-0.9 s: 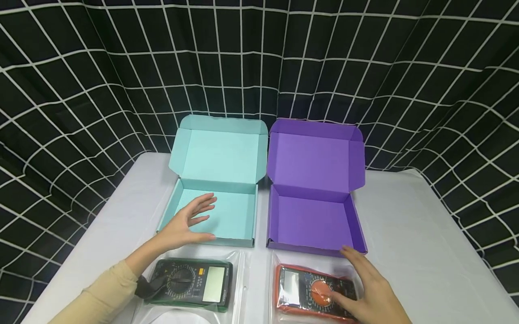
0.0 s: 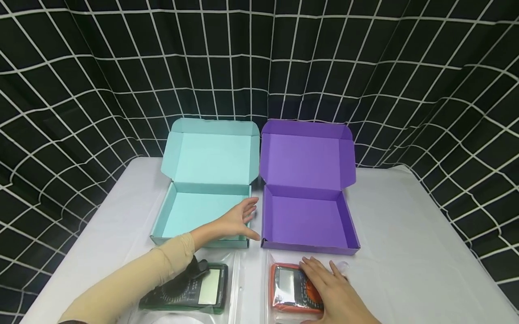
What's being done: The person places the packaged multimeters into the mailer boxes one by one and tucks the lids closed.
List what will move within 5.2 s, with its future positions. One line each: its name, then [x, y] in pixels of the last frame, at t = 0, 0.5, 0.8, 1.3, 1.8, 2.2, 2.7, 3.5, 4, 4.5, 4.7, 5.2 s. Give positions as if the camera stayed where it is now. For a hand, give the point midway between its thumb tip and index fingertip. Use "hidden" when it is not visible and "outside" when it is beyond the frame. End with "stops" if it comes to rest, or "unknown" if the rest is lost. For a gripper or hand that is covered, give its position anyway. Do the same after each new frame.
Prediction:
bagged red multimeter: [305, 290] [305, 290] [306, 290] [308, 290] [308, 289] [308, 288] [307, 288] [309, 292] [316, 290] [322, 271] [326, 256] [325, 235]
right hand: [304, 293] [305, 291] [304, 290] [304, 289] [303, 290] [304, 289] [303, 289] [304, 294] [311, 289] [320, 270] [321, 257] [322, 235]

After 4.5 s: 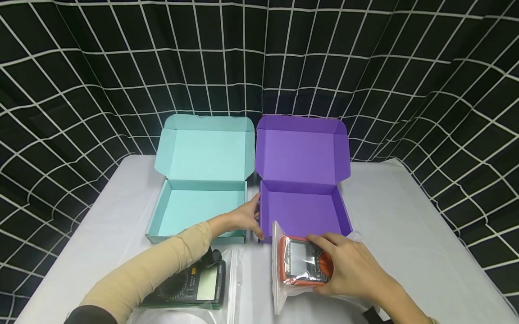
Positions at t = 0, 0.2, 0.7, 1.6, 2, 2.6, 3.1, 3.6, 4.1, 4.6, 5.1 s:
bagged red multimeter: [319, 264] [322, 248] [320, 227] [313, 207] [310, 200] [304, 202] [300, 206] [298, 207] [297, 207] [302, 212] [306, 218]
left hand: [267, 213] [266, 213] [266, 213] [266, 213] [268, 212] [267, 213] [268, 212] [268, 212] [268, 212] [272, 211] [265, 174]
right hand: [316, 263] [318, 250] [318, 229] [311, 209] [308, 202] [302, 203] [298, 207] [296, 210] [296, 211] [296, 210] [368, 150]

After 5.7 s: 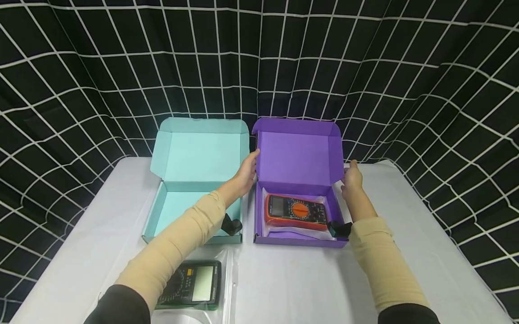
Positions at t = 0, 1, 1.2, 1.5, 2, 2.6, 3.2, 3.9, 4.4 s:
purple mailer box: [298, 184] [302, 191] [302, 193] [304, 199] [303, 201] [303, 201] [302, 209] [301, 215] [300, 216]
left hand: [263, 153] [261, 174] [261, 179] [259, 182] [261, 182] [247, 180] [250, 195] [254, 217] [253, 226]
right hand: [358, 164] [357, 183] [357, 188] [360, 191] [373, 190] [368, 192] [362, 206] [357, 218] [356, 228]

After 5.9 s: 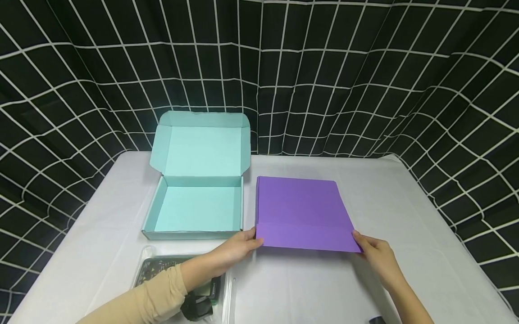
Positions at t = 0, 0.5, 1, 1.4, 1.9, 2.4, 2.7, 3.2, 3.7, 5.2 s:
left hand: [265, 234] [265, 235] [265, 235] [265, 235] [266, 236] [261, 244] [259, 233] [269, 245] [269, 228] [261, 227]
right hand: [360, 236] [358, 237] [359, 237] [358, 237] [358, 236] [357, 236] [356, 237] [355, 236] [354, 230] [345, 231]

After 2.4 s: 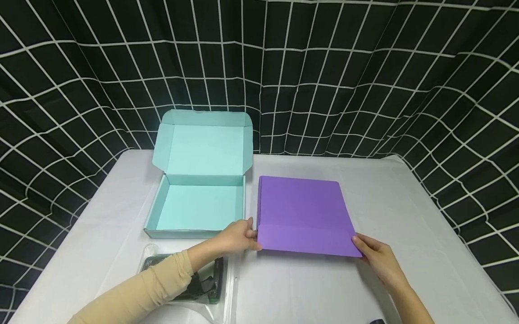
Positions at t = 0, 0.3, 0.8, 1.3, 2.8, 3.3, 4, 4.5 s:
left hand: [263, 243] [261, 233] [271, 244] [271, 228] [263, 227] [262, 228] [262, 228] [269, 227]
right hand: [360, 237] [358, 238] [357, 237] [356, 231] [347, 232] [344, 234] [344, 235] [349, 231]

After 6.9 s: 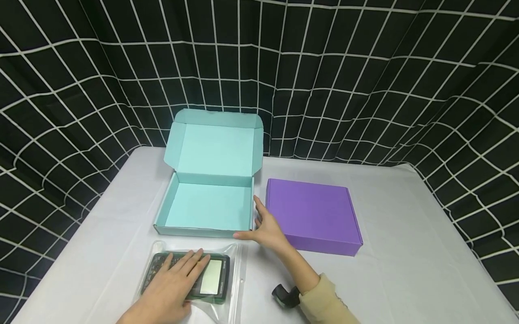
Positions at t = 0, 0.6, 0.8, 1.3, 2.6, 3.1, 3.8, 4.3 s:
bagged green multimeter: [187, 277] [187, 277] [188, 276] [188, 277] [190, 273] [179, 286] [171, 281] [168, 240]
left hand: [202, 278] [203, 280] [203, 280] [201, 276] [202, 276] [195, 287] [185, 283] [179, 241]

